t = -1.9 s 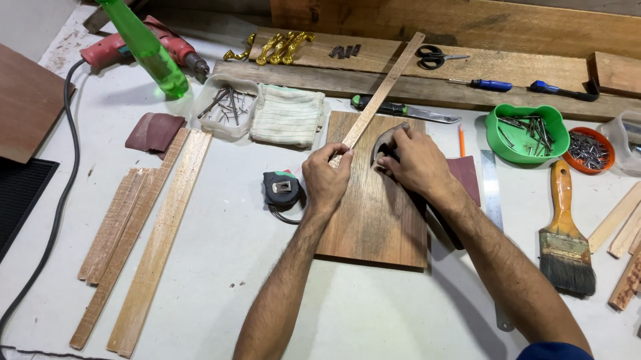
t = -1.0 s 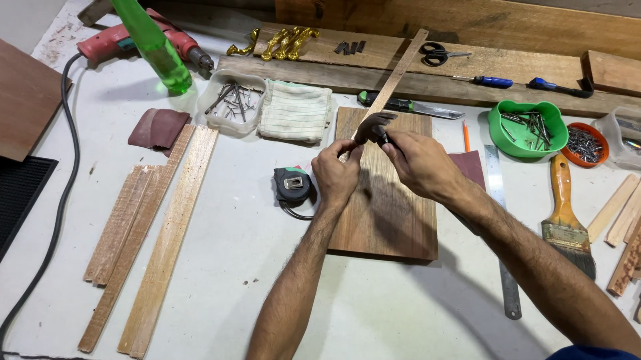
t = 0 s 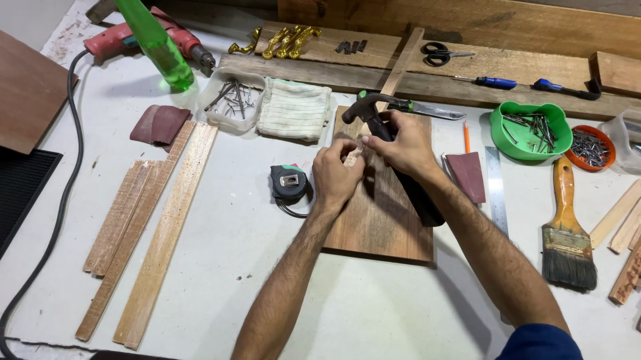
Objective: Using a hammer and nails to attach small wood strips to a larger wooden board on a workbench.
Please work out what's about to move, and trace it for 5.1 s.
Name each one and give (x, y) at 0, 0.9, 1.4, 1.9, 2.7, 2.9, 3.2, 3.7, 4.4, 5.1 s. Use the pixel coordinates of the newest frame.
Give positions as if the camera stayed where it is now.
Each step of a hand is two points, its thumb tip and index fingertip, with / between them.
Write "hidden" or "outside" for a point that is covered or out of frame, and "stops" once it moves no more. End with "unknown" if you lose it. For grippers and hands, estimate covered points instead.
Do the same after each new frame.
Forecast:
claw hammer with black handle: (391, 150) (386, 152) (389, 153) (391, 155) (411, 160) (412, 161) (413, 161) stops
right hand: (365, 139)/(378, 121) (359, 142)/(367, 124) (363, 142)/(370, 128) (366, 136)/(372, 124) (390, 154)/(390, 128) (389, 156)/(387, 135) (389, 154)/(386, 138) (385, 154)/(385, 131) (390, 152)/(387, 131) (391, 159)/(390, 139)

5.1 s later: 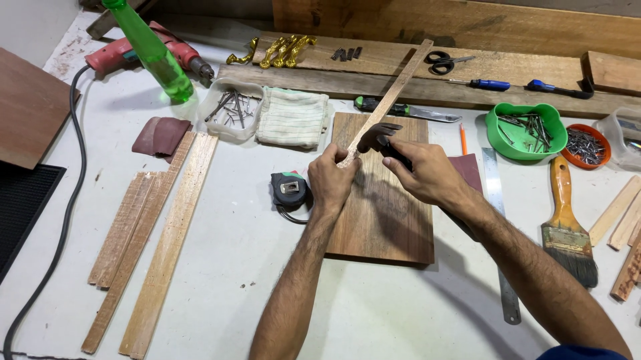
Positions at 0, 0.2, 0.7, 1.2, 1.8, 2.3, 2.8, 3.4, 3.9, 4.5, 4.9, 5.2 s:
claw hammer with black handle: (409, 168) (410, 169) (411, 166) (407, 164) (404, 166) (403, 166) (408, 165) (409, 169) (432, 170) (443, 185) (453, 193) (453, 193)
long thin light wood strip: (390, 100) (386, 103) (390, 99) (389, 99) (387, 99) (388, 98) (391, 97) (395, 98) (388, 108) (391, 98) (456, 141) (455, 169)
left hand: (358, 161)/(345, 155) (359, 163)/(346, 157) (358, 160)/(346, 154) (353, 162)/(346, 155) (356, 162)/(347, 155) (355, 163)/(348, 154) (357, 160)/(349, 155) (361, 159)/(350, 153) (366, 166)/(349, 143) (360, 158)/(355, 157) (378, 210)/(377, 197) (370, 216)/(365, 197)
right hand: (386, 162)/(384, 143) (389, 163)/(387, 143) (389, 161)/(388, 140) (381, 162)/(381, 141) (377, 160)/(377, 147) (383, 164)/(381, 148) (383, 160)/(385, 150) (385, 165)/(384, 148) (418, 168)/(425, 146) (412, 169)/(418, 151) (459, 146)/(443, 145) (471, 165)/(462, 157)

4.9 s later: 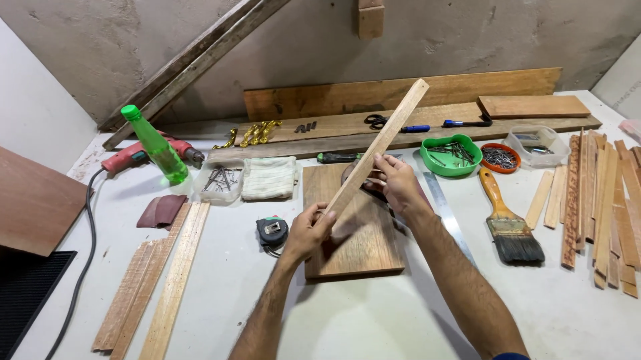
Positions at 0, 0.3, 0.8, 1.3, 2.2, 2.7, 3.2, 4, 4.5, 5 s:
claw hammer with black handle: (386, 192) (386, 192) (386, 192) (386, 192) (386, 192) (386, 192) (386, 192) (373, 194) (359, 144) (359, 135)
long thin light wood strip: (374, 153) (379, 171) (356, 185) (303, 213) (298, 217) (297, 215) (303, 241) (311, 274) (313, 270) (319, 268)
left hand: (332, 214)/(332, 208) (327, 220)/(323, 210) (356, 202)/(344, 180) (303, 215)/(300, 211) (291, 219)/(288, 239) (296, 204)/(309, 216) (311, 220)/(310, 226) (326, 201)/(320, 201) (325, 198)/(318, 192) (327, 207)/(322, 195)
right hand: (378, 157)/(370, 160) (388, 165)/(383, 164) (371, 181)/(364, 177) (362, 170)/(361, 171) (335, 174)/(336, 176) (327, 178)/(325, 176) (321, 194)/(321, 200) (368, 200)/(368, 183) (362, 137)/(348, 147) (348, 126)/(354, 143)

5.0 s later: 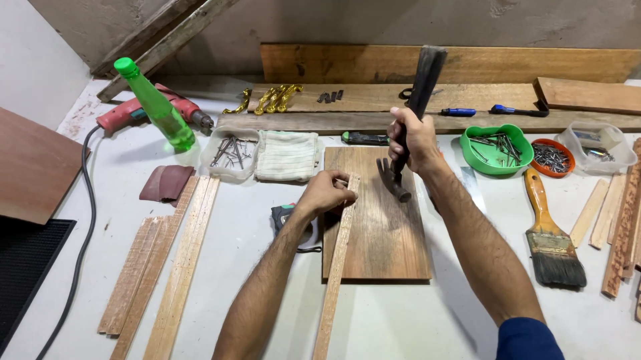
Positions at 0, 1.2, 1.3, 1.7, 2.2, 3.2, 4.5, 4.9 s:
claw hammer with black handle: (411, 125) (407, 163) (407, 166) (419, 167) (418, 170) (420, 198) (384, 177) (385, 176)
long thin light wood strip: (338, 265) (335, 266) (332, 265) (322, 272) (322, 269) (324, 271) (304, 270) (304, 273)
left hand: (353, 199)/(348, 183) (349, 188)/(346, 175) (349, 187)/(345, 176) (354, 185)/(354, 169) (361, 189)/(362, 185) (343, 194)/(339, 190) (347, 200)/(353, 197) (355, 196)/(353, 192)
right hand: (395, 109)/(399, 131) (404, 145)/(396, 164) (401, 152)/(392, 170) (425, 148)/(413, 170) (425, 146)/(415, 170) (423, 196)/(402, 186) (360, 174)/(362, 166) (360, 176)/(362, 168)

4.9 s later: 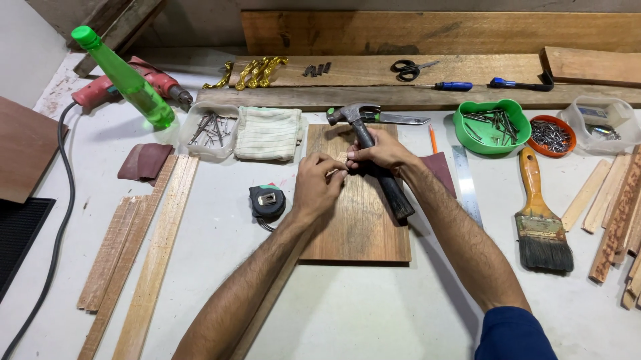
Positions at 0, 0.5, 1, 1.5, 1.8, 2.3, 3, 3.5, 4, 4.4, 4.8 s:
claw hammer with black handle: (376, 156) (379, 159) (380, 162) (377, 164) (380, 155) (372, 158) (376, 156) (376, 158) (374, 158) (373, 160) (406, 175)
left hand: (344, 176)/(343, 173) (350, 166)/(350, 161) (347, 166)/(346, 161) (345, 167)/(346, 164) (348, 168)/(350, 164) (352, 166)/(351, 161) (350, 166)/(351, 160) (349, 169)/(350, 163) (349, 168)/(350, 163) stops
right hand: (351, 155)/(353, 147) (357, 159)/(359, 150) (357, 163)/(361, 153) (354, 162)/(359, 155) (355, 156)/(369, 146) (358, 161)/(367, 150) (354, 159)/(365, 145) (352, 162)/(359, 140) (351, 162)/(360, 141) (350, 165)/(363, 149) (377, 162)/(379, 158)

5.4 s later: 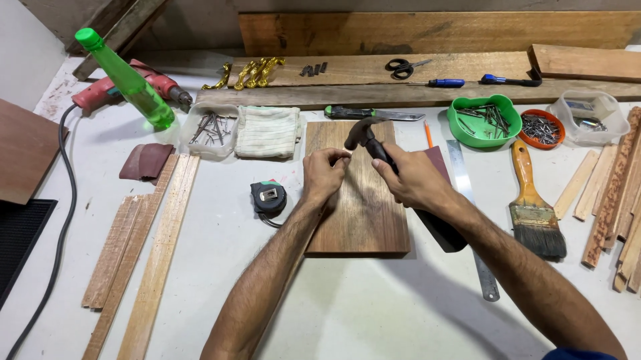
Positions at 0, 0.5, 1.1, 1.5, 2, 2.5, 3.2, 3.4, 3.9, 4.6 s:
claw hammer with black handle: (399, 176) (400, 177) (399, 179) (376, 157) (371, 163) (371, 161) (392, 156) (408, 174) (398, 183) (398, 189)
right hand: (375, 162)/(380, 161) (377, 163)/(382, 168) (376, 165)/(381, 162) (355, 146)/(367, 136) (348, 155)/(356, 146) (348, 155)/(354, 145) (368, 143)/(377, 133) (379, 164)/(384, 158) (371, 169)/(378, 168) (371, 172)/(381, 172)

